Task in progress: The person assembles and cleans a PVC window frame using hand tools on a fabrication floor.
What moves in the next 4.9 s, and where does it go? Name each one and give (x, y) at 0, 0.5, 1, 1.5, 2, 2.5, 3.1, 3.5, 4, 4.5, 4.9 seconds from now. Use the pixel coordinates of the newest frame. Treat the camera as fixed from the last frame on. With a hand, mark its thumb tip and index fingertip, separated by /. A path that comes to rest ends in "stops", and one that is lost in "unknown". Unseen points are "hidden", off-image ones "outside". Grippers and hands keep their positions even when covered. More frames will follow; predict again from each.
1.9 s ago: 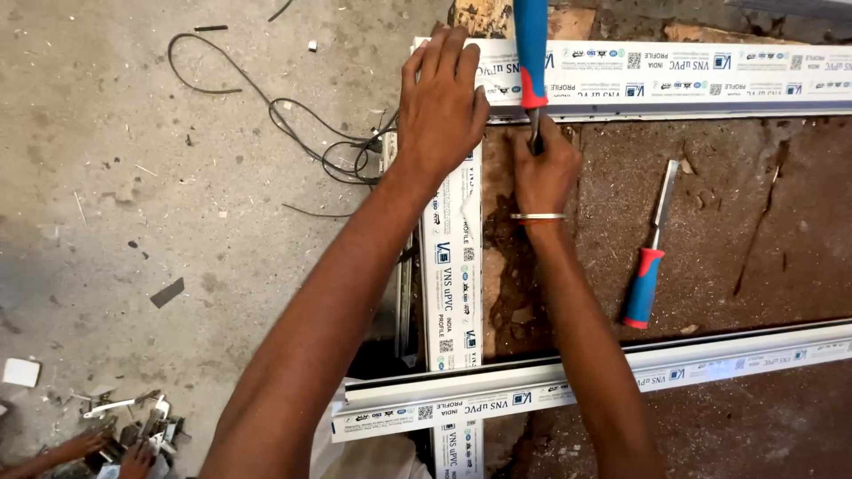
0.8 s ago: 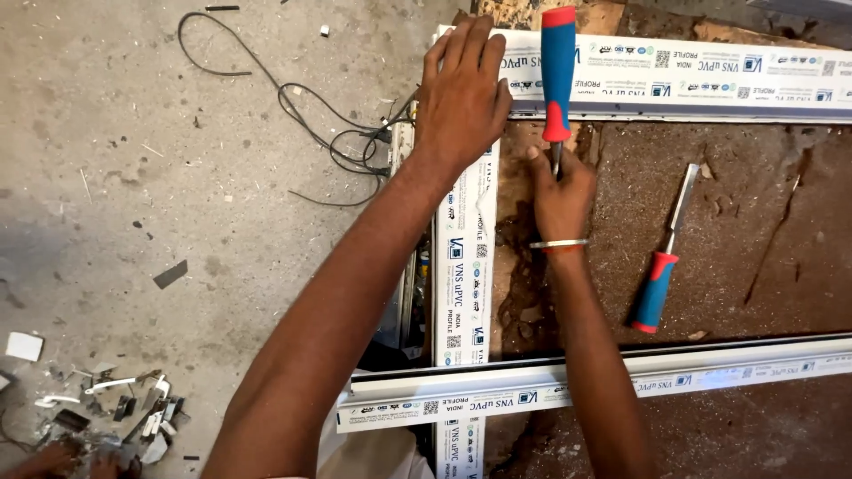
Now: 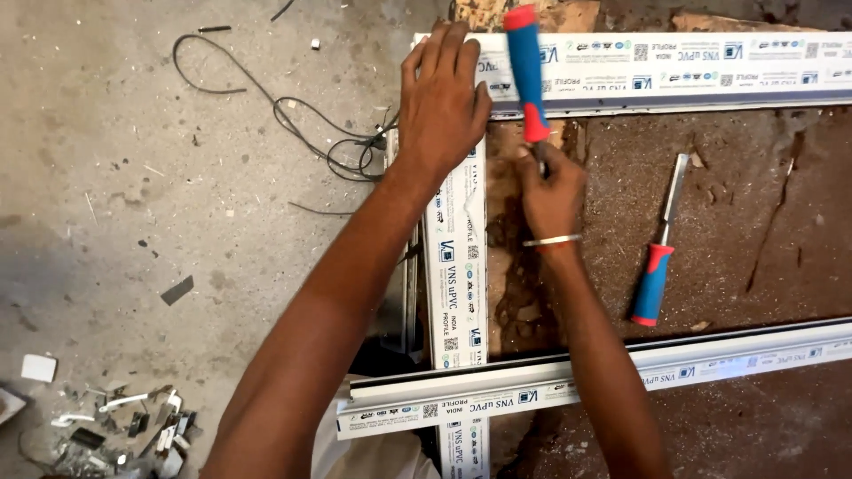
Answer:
large chisel with blue and red handle: (534, 117) (751, 155) (635, 120) (642, 107) (736, 117) (696, 120) (668, 143) (683, 90) (729, 65) (563, 130) (558, 130)
left hand: (481, 86)/(473, 41) (489, 89)/(486, 45) (489, 94)/(485, 47) (487, 94)/(482, 49) (492, 96)/(487, 51) (490, 97)/(486, 50) (492, 92)/(485, 45) (490, 92)/(485, 47) (490, 92)/(484, 50) (502, 84)/(499, 34) (500, 86)/(501, 37)
right hand: (525, 154)/(526, 145) (698, 130)/(697, 123) (576, 103)/(581, 108) (595, 105)/(604, 112) (682, 100)/(685, 109) (645, 101)/(651, 111) (622, 116)/(628, 123) (633, 82)/(626, 95) (677, 74)/(684, 78) (573, 151)/(584, 123) (563, 153)/(579, 120)

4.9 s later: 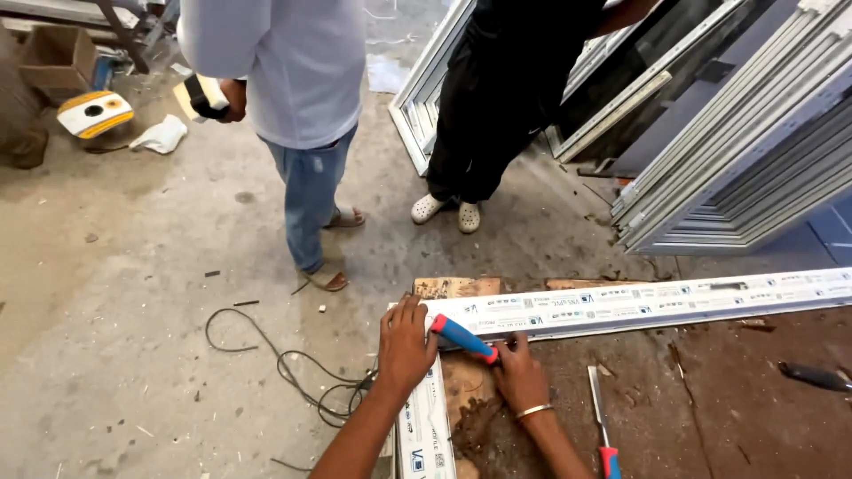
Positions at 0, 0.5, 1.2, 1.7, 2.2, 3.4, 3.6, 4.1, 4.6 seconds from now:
right hand: (498, 369)/(499, 343) (508, 369)/(506, 345) (511, 370)/(496, 344) (517, 360)/(507, 336) (502, 351)/(509, 335) stops

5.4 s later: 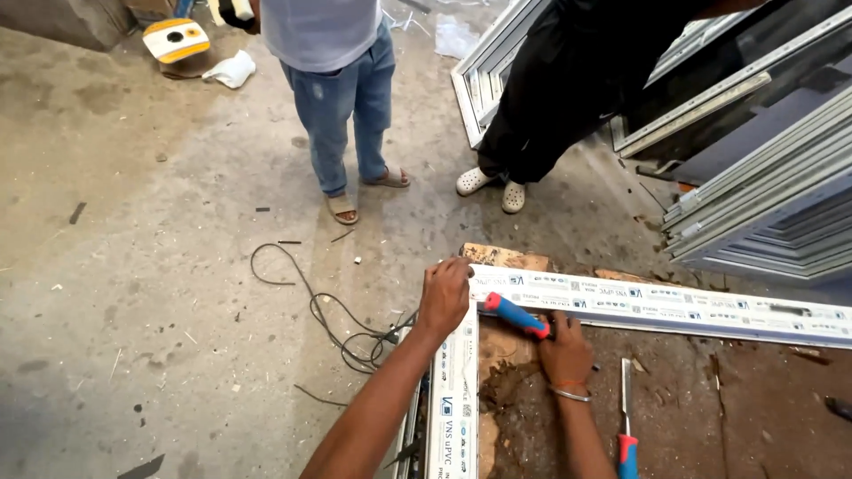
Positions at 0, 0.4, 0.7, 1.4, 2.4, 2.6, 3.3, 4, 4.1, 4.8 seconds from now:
large chisel with blue and red handle: (539, 327) (665, 377) (614, 358) (585, 372) (589, 291) (599, 289) (590, 296) (596, 287) (624, 289) (646, 367)
left hand: (462, 281)/(470, 273) (465, 284)/(470, 275) (465, 286)/(469, 276) (451, 306)/(436, 275) (471, 327)/(449, 290) stops
right hand: (543, 324)/(552, 315) (656, 349)/(631, 353) (589, 341)/(586, 349) (560, 346)/(573, 355) (577, 317)/(576, 334) (579, 320)/(579, 336) (571, 325)/(573, 335) (581, 317)/(589, 332) (593, 316)/(595, 328) (635, 336)/(626, 362)

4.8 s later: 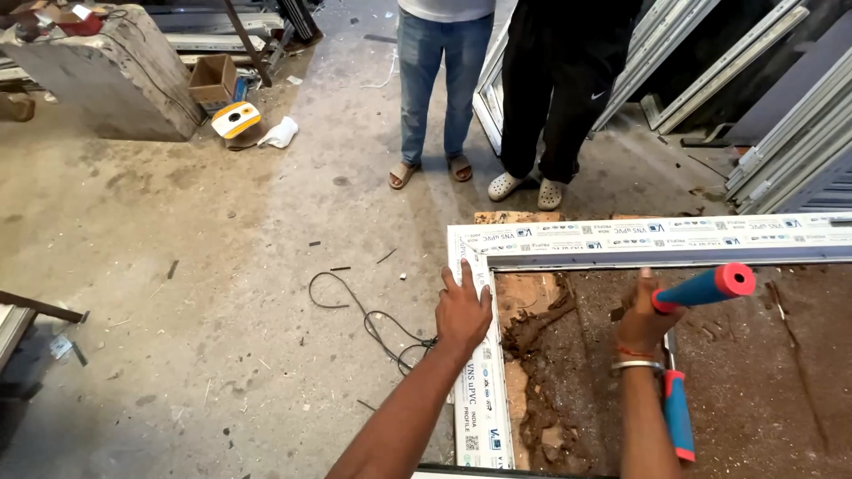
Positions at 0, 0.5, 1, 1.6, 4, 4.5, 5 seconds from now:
large chisel with blue and red handle: (666, 299) (662, 300) (629, 266) (643, 301) hidden hidden hidden
right hand: (647, 271)/(645, 299) (638, 271)/(640, 278) (603, 266)/(599, 278) (630, 265)/(617, 263) unknown

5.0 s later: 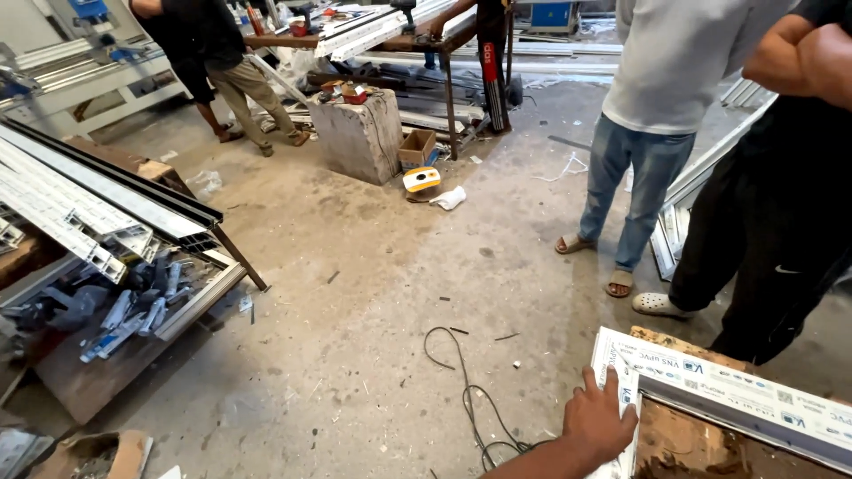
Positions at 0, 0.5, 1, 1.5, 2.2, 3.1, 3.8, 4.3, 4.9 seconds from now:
right hand: (831, 442)/(828, 446) outside outside outside outside (832, 460)/(814, 463) (817, 466)/(798, 467) (800, 446)/(787, 447) outside/(818, 475)

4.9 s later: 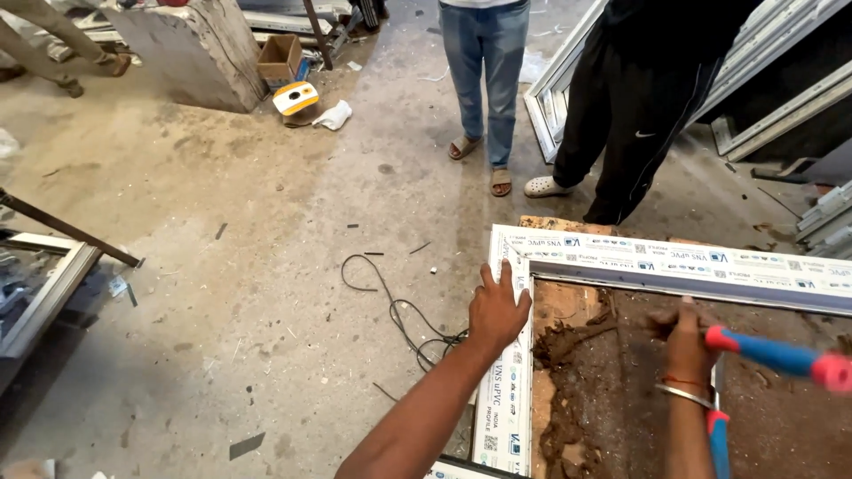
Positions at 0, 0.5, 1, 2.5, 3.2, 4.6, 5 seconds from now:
large chisel with blue and red handle: (723, 339) (689, 311) (700, 309) stops
right hand: (684, 293)/(660, 311) (664, 287)/(644, 314) (671, 287)/(664, 319) (669, 287)/(654, 306) stops

